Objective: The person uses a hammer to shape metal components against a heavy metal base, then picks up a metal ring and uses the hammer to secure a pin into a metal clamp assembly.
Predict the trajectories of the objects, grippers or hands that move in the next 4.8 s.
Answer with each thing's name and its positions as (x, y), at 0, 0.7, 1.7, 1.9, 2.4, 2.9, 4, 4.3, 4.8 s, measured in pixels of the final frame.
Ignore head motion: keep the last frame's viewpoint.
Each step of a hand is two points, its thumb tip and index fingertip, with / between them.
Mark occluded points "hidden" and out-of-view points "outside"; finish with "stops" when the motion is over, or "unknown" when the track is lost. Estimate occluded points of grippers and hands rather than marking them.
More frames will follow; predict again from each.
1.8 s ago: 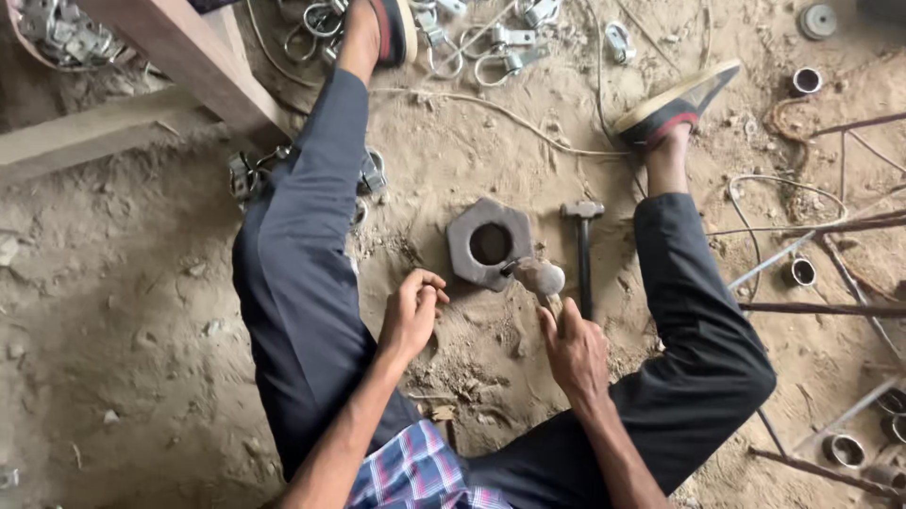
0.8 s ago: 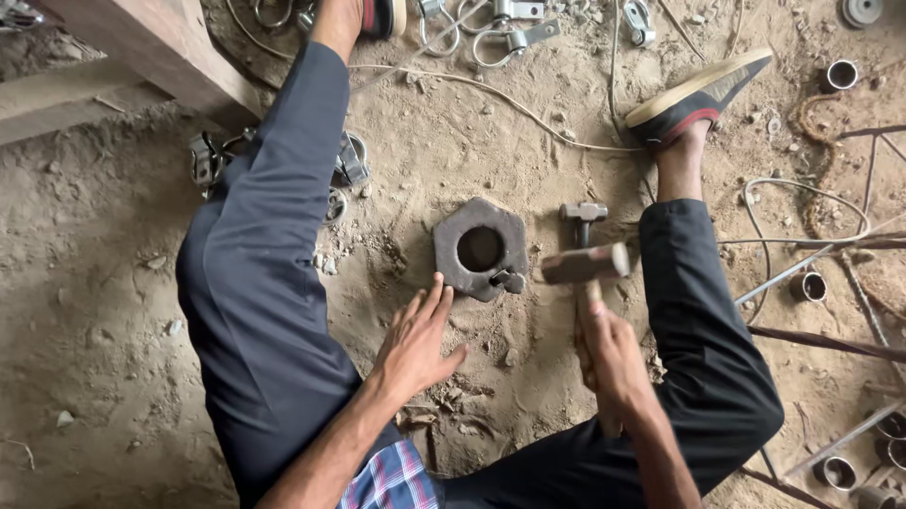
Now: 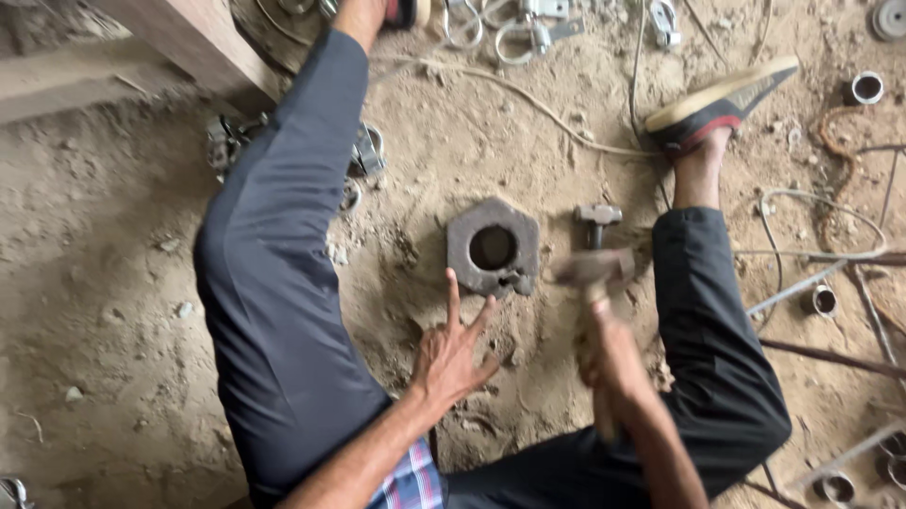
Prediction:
wooden-handled hammer: (597, 300) (622, 298) (652, 275) (596, 292) (589, 294) (593, 302) (654, 349) (541, 319) (548, 322)
left hand: (505, 353)/(490, 292) (488, 358)/(492, 293) (478, 357)/(492, 289) (471, 354)/(491, 287) (465, 343)/(494, 287) (453, 331)/(497, 286) (455, 326)/(479, 275) (446, 322)/(468, 276) (478, 329)/(465, 313)
right hand: (603, 305)/(583, 340) (622, 306)/(602, 339) (656, 283)/(621, 309) (603, 299)/(579, 331) (595, 295)/(576, 334) (601, 307)/(578, 334) (621, 356)/(606, 363) (537, 345)/(563, 352) (540, 339)/(557, 356)

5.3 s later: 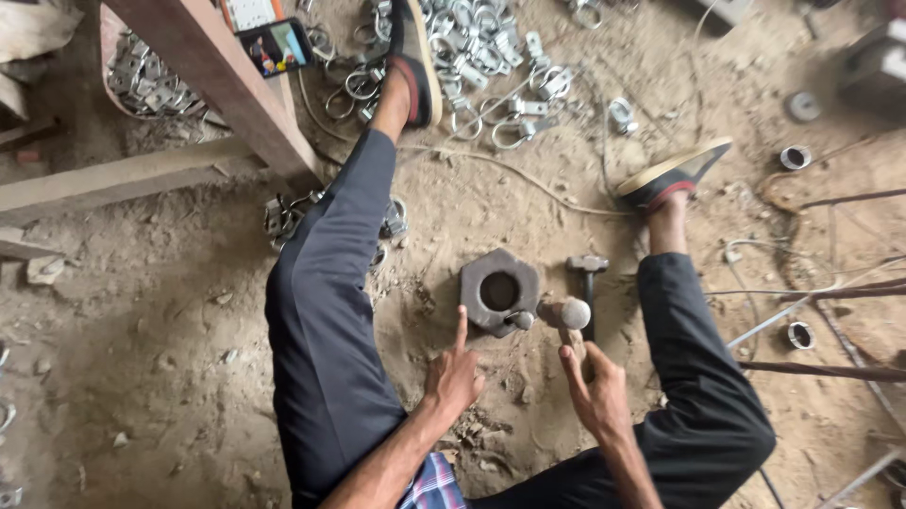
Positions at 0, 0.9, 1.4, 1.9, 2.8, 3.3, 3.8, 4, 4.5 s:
wooden-handled hammer: (572, 332) (549, 352) (830, 342) (511, 375) (869, 429) (604, 338) (580, 338) (589, 333) (585, 344)
left hand: (470, 366)/(466, 360) (460, 359)/(466, 341) (467, 361)/(466, 357) (451, 343)/(460, 340) (462, 372)/(468, 367) (457, 373)/(464, 355) (458, 371)/(469, 344) (458, 370)/(468, 348) (466, 367)/(471, 352)
right hand: (567, 342)/(574, 356) (538, 366)/(563, 378) (822, 396)/(740, 344) (524, 390)/(545, 383) (690, 398)/(680, 373) (601, 352)/(605, 368) (576, 357)/(590, 377) (589, 351)/(610, 367) (582, 367)/(599, 358)

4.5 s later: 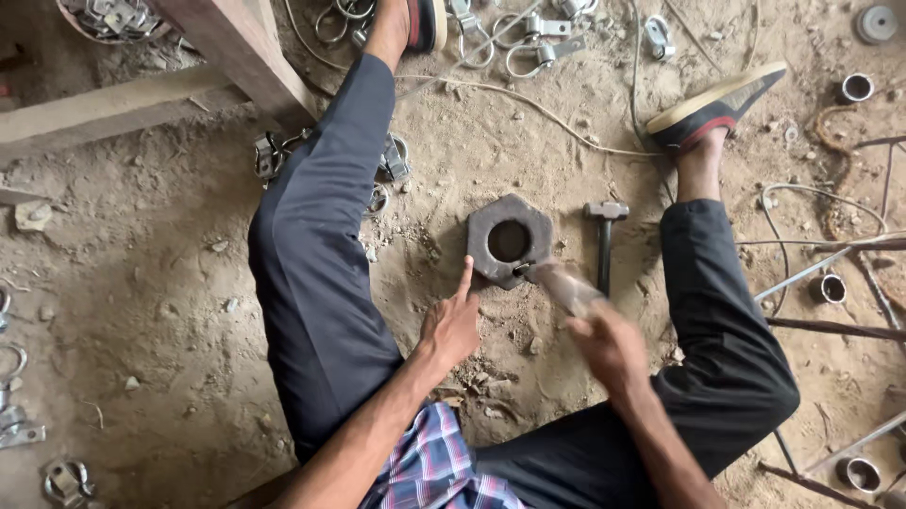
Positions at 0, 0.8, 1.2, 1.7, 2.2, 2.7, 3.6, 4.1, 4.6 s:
wooden-handled hammer: (578, 301) (662, 265) (579, 302) (625, 281) (716, 261) (710, 267) (553, 309) (562, 311) (613, 324)
left hand: (455, 322)/(461, 306) (441, 266)/(437, 244) (429, 264)/(430, 250) (533, 207)/(525, 163) (527, 222)/(494, 151) (533, 221)/(491, 148) (532, 231)/(487, 153) (540, 225)/(495, 142) (519, 233)/(471, 163)
right hand: (572, 324)/(591, 317) (671, 269)/(654, 301) (587, 308)/(574, 337) (630, 296)/(610, 318) (722, 264)/(683, 273) (724, 274)/(684, 293) (558, 324)/(543, 351) (634, 321)/(604, 333) (607, 335)/(577, 354)

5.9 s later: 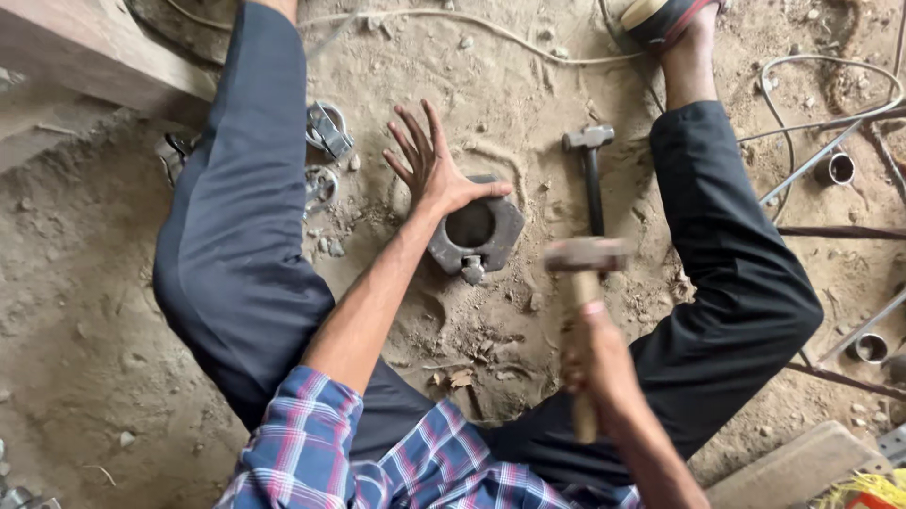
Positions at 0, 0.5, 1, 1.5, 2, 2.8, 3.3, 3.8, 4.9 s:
wooden-handled hammer: (585, 290) (554, 302) (517, 307) (598, 311) (588, 307) (596, 293) (653, 217) (666, 183) (618, 192)
heavy hexagonal metal base: (473, 226) (473, 226) (473, 226) (473, 226) (473, 226) (480, 202) (491, 207) stops
short steel punch: (473, 270) (473, 270) (473, 270) hidden hidden (534, 162) (541, 169) (556, 184) (541, 217)
left hand: (503, 190)/(419, 103) (501, 195)/(414, 104) (496, 200)/(416, 106) (485, 243)/(488, 264) (490, 227)/(484, 259) (521, 177)/(477, 141) (520, 176)/(502, 174) (503, 156)/(495, 149) (506, 171)/(502, 155)
right hand: (589, 314)/(565, 331) (557, 322)/(536, 342) (528, 325)/(504, 349) (610, 317)/(581, 334) (599, 318)/(568, 333) (615, 310)/(579, 323) (636, 244)/(637, 259) (636, 204)/(652, 213) (614, 220)/(616, 243)

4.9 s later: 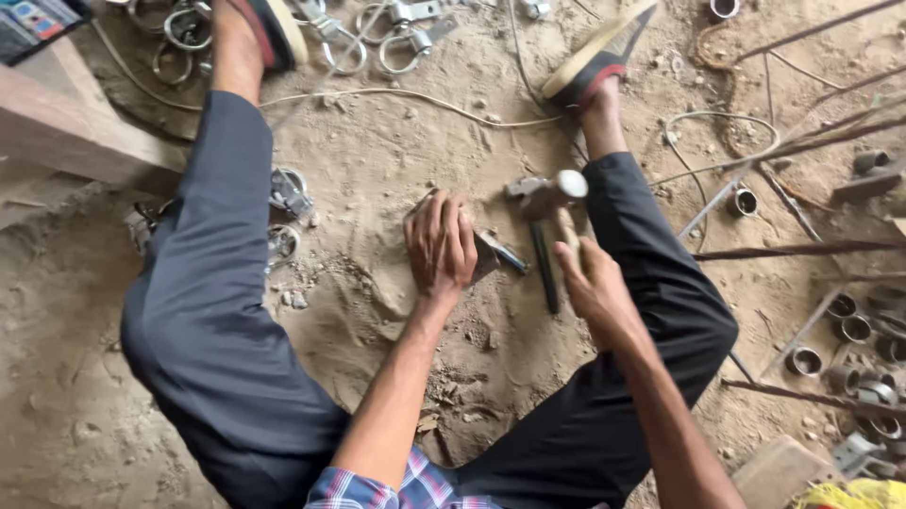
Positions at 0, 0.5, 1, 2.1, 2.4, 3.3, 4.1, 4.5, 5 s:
wooden-handled hammer: (563, 223) (570, 249) (564, 253) (555, 271) (555, 271) (561, 262) (488, 286) (464, 299) (503, 288)
heavy hexagonal metal base: (453, 247) (403, 283) stops
left hand: (461, 212)/(457, 199) (356, 276)/(348, 258) (411, 324)/(412, 315) (396, 286)/(394, 281) (409, 296)/(408, 283) (462, 318)/(437, 281) (388, 289)/(387, 278) (356, 282)/(358, 277) (359, 283)/(362, 280)
right hand: (563, 249)/(569, 270) (566, 269)/(583, 249) (563, 274)/(569, 239) (457, 293)/(462, 285) (449, 289)/(458, 280) (561, 263)/(575, 268) (493, 292)/(497, 292) (465, 306)/(478, 291) (489, 300)/(495, 298)

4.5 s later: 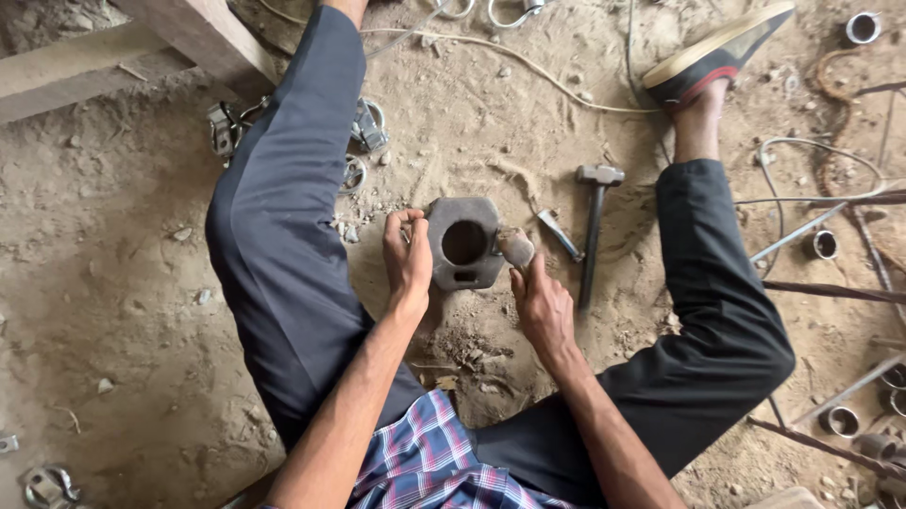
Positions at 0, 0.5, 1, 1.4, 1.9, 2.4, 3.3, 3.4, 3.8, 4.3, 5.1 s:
wooden-handled hammer: (521, 262) (569, 257) (555, 252) (522, 260) (598, 261) (646, 260) (613, 263) (606, 258) (543, 242) (488, 246) (517, 248)
heavy hexagonal metal base: (464, 243) (464, 243) (464, 243) (464, 243) (453, 240) (479, 242) (486, 259) stops
small metal plate with hole: (505, 243) (505, 243) (505, 243) (505, 243) (505, 243) (505, 243) (483, 229) (484, 225) (485, 224) (481, 226) (474, 228)
left hand: (422, 220)/(422, 217) (422, 222)/(425, 221) (425, 224)/(434, 226) (434, 232)/(448, 226) (503, 274)/(467, 255) (530, 279)/(500, 262) (485, 239)/(478, 224) (485, 237)/(477, 217) (451, 253)/(441, 248) (431, 234)/(424, 234) (462, 231)/(460, 210)
right hand: (518, 270)/(534, 260) (550, 266)/(553, 268) (545, 259)/(548, 255) (508, 276)/(524, 276) (589, 259)/(571, 269) (643, 253)/(616, 265) (614, 257)/(588, 271) (606, 257)/(583, 271) (535, 257)/(552, 245) (491, 247)/(508, 227) (511, 261)/(527, 256)

